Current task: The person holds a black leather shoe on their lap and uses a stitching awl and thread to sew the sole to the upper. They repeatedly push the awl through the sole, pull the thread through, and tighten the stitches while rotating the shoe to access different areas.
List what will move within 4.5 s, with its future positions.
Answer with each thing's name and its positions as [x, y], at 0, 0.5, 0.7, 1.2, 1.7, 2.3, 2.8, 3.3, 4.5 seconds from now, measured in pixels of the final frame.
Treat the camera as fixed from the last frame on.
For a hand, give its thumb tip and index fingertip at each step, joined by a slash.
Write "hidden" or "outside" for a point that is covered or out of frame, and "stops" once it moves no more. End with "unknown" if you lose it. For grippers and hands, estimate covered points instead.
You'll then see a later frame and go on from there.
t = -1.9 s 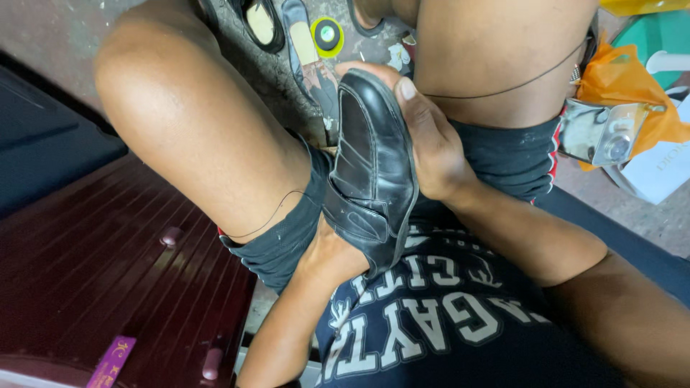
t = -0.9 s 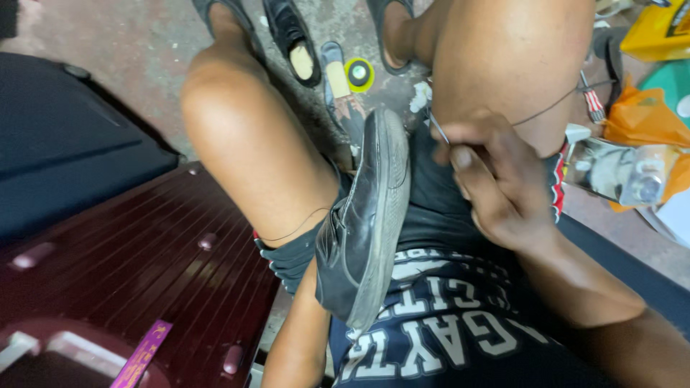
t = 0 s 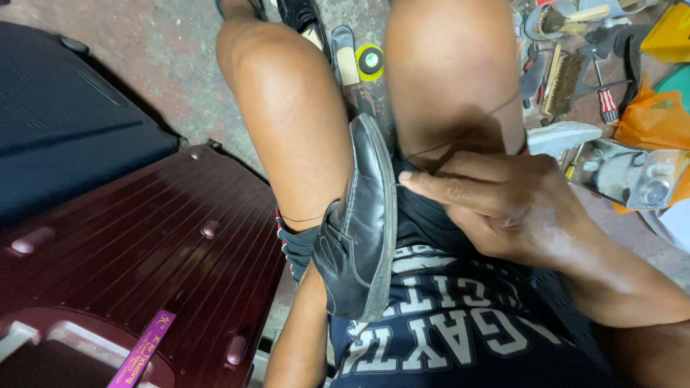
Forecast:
stitching awl with brass-colored handle: [423, 185] [408, 170] [401, 164] [395, 162] [396, 162] [388, 152] [387, 159] [377, 156] [413, 161]
left hand: [388, 234]/[382, 189] [387, 238]/[383, 194] [387, 241]/[384, 198] [388, 243]/[386, 202] [390, 254]/[389, 214] [393, 248]/[393, 210] [391, 239]/[392, 203] [394, 241]/[396, 208] [388, 247]/[387, 212]
right hand: [447, 195]/[413, 178] [417, 173]/[399, 161] [417, 166]/[394, 155] [406, 162]/[386, 153] [408, 161]/[379, 152] [382, 151]/[374, 147] [376, 158]/[374, 151] [374, 157]/[370, 148] [413, 163]/[395, 155]

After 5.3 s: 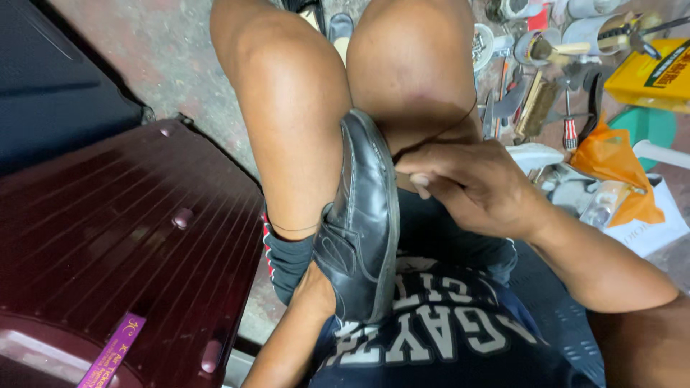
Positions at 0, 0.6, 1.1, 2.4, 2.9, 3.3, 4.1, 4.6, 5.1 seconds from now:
black leather shoe: [361, 219] [361, 221] [361, 206] [340, 251] [340, 251] [352, 254] [352, 256] [347, 252] [339, 246]
stitching awl with brass-colored handle: [418, 178] [421, 175] [424, 172] [395, 241] [390, 244] [391, 238] [395, 224] [385, 211] [373, 191]
left hand: [378, 269]/[382, 240] [382, 275]/[389, 240] [384, 243]/[391, 219] [331, 206]/[310, 179] [335, 238]/[312, 190] [350, 230]/[339, 197] [341, 232]/[326, 202] [333, 236]/[320, 192] [329, 228]/[323, 200]
right hand: [421, 179]/[406, 164] [457, 189]/[438, 183] [388, 169]/[396, 149] [367, 238]/[362, 238] [360, 239]/[354, 211] [370, 228]/[365, 208] [363, 221]/[359, 215] [354, 223]/[354, 207] [355, 213]/[351, 201]

